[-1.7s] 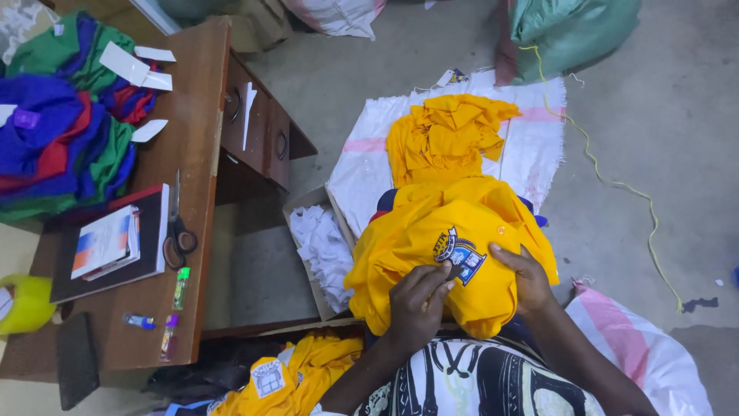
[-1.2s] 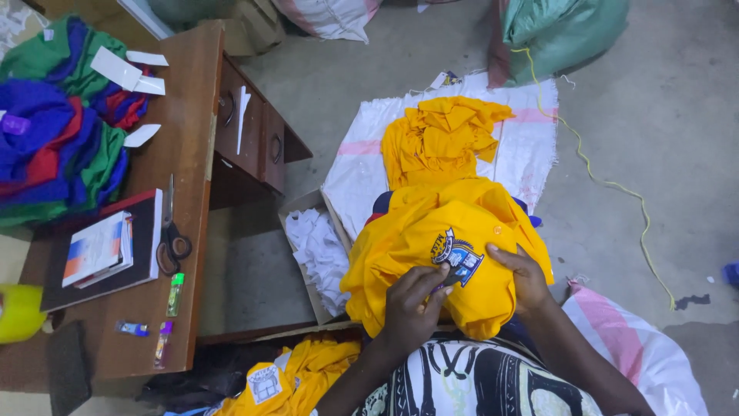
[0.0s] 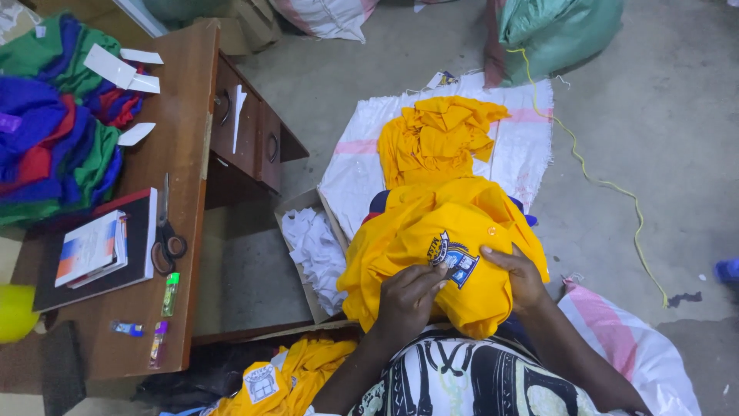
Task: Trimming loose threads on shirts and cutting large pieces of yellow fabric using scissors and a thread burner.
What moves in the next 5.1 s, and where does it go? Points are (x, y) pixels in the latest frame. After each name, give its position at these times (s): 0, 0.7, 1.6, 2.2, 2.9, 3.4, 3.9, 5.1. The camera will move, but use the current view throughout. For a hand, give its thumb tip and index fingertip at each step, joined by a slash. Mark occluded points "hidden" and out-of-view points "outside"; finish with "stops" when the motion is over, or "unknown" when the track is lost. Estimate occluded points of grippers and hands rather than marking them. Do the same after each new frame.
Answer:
right hand: (486, 250)/(466, 238) (485, 252)/(468, 236) (479, 258)/(467, 238) (478, 258)/(467, 238) (479, 258)/(468, 238) (479, 260)/(467, 241) (480, 258)/(469, 236) (479, 264)/(467, 240)

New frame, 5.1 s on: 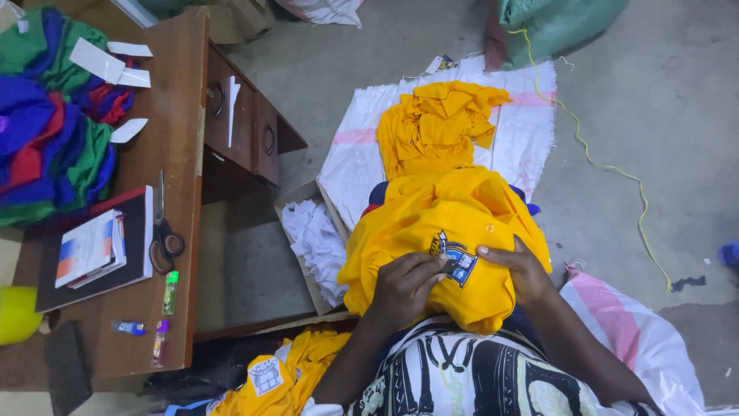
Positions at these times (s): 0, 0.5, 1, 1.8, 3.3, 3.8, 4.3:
small purple-handled thread snips: (447, 267) (447, 269) (445, 271) (444, 272) (441, 271) (446, 269) (433, 297)
left hand: (443, 274)/(444, 263) (442, 273)/(447, 266) (443, 276)/(448, 261) (443, 278)/(446, 264) (439, 277)/(444, 262) (444, 273)/(447, 265) (452, 304)/(461, 277)
right hand: (476, 251)/(464, 227) (476, 251)/(466, 234) (475, 250)/(464, 230) (477, 251)/(467, 238) (471, 253)/(462, 244) (469, 252)/(461, 245) (485, 250)/(466, 226)

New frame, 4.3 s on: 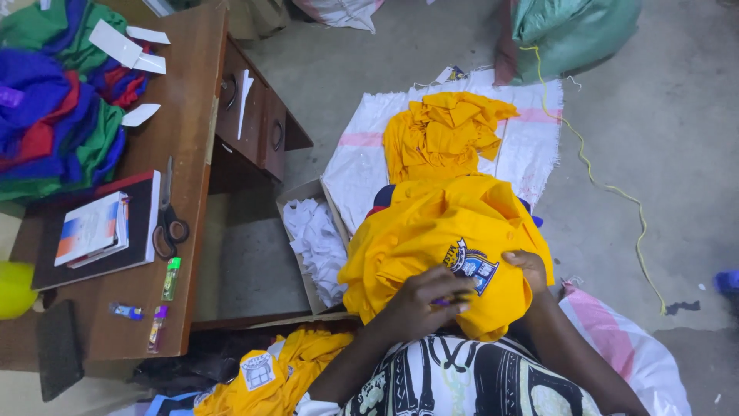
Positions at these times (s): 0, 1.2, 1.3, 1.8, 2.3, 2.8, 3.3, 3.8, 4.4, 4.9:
small purple-handled thread snips: (445, 300) (440, 264) (442, 261) (441, 259) (441, 267) (442, 270) (443, 270) (434, 273) (445, 274) (445, 272)
left hand: (463, 308)/(474, 283) (439, 267)/(442, 255) (440, 267)/(443, 246) (443, 264)/(442, 239) (443, 273)/(443, 245) (444, 278)/(443, 257) (442, 278)/(444, 260) (441, 280)/(436, 253) (442, 283)/(444, 256) (438, 284)/(444, 255)
right hand: (496, 259)/(477, 234) (502, 252)/(483, 229) (503, 253)/(484, 229) (505, 247)/(486, 225) (510, 237)/(490, 217) (513, 241)/(484, 232) (509, 243)/(482, 231) (498, 252)/(468, 240) (506, 251)/(486, 220) (509, 250)/(493, 216)

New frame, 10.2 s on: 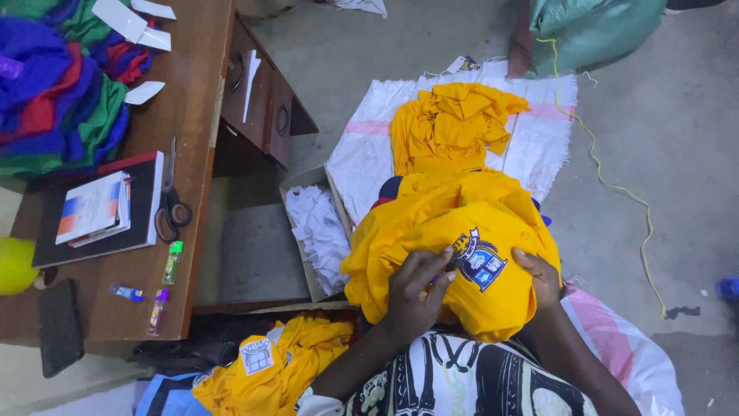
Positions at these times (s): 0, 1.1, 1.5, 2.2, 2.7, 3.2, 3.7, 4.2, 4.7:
small purple-handled thread snips: (451, 265) (452, 260) (458, 266) (455, 264) (456, 260) (454, 261) (406, 242) (394, 247) hidden
left hand: (451, 271)/(453, 249) (454, 271)/(451, 250) (460, 277)/(459, 250) (459, 274)/(455, 247) (457, 270)/(457, 247) (457, 269)/(455, 246) (434, 248)/(423, 241) (428, 231)/(427, 247) (465, 317)/(490, 297)
right hand: (517, 246)/(496, 223) (495, 279)/(486, 263) (492, 270)/(485, 248) (481, 282)/(484, 267) (486, 272)/(478, 254) (489, 269)/(482, 246) (513, 233)/(495, 219) (501, 262)/(474, 248) (505, 249)/(488, 228)

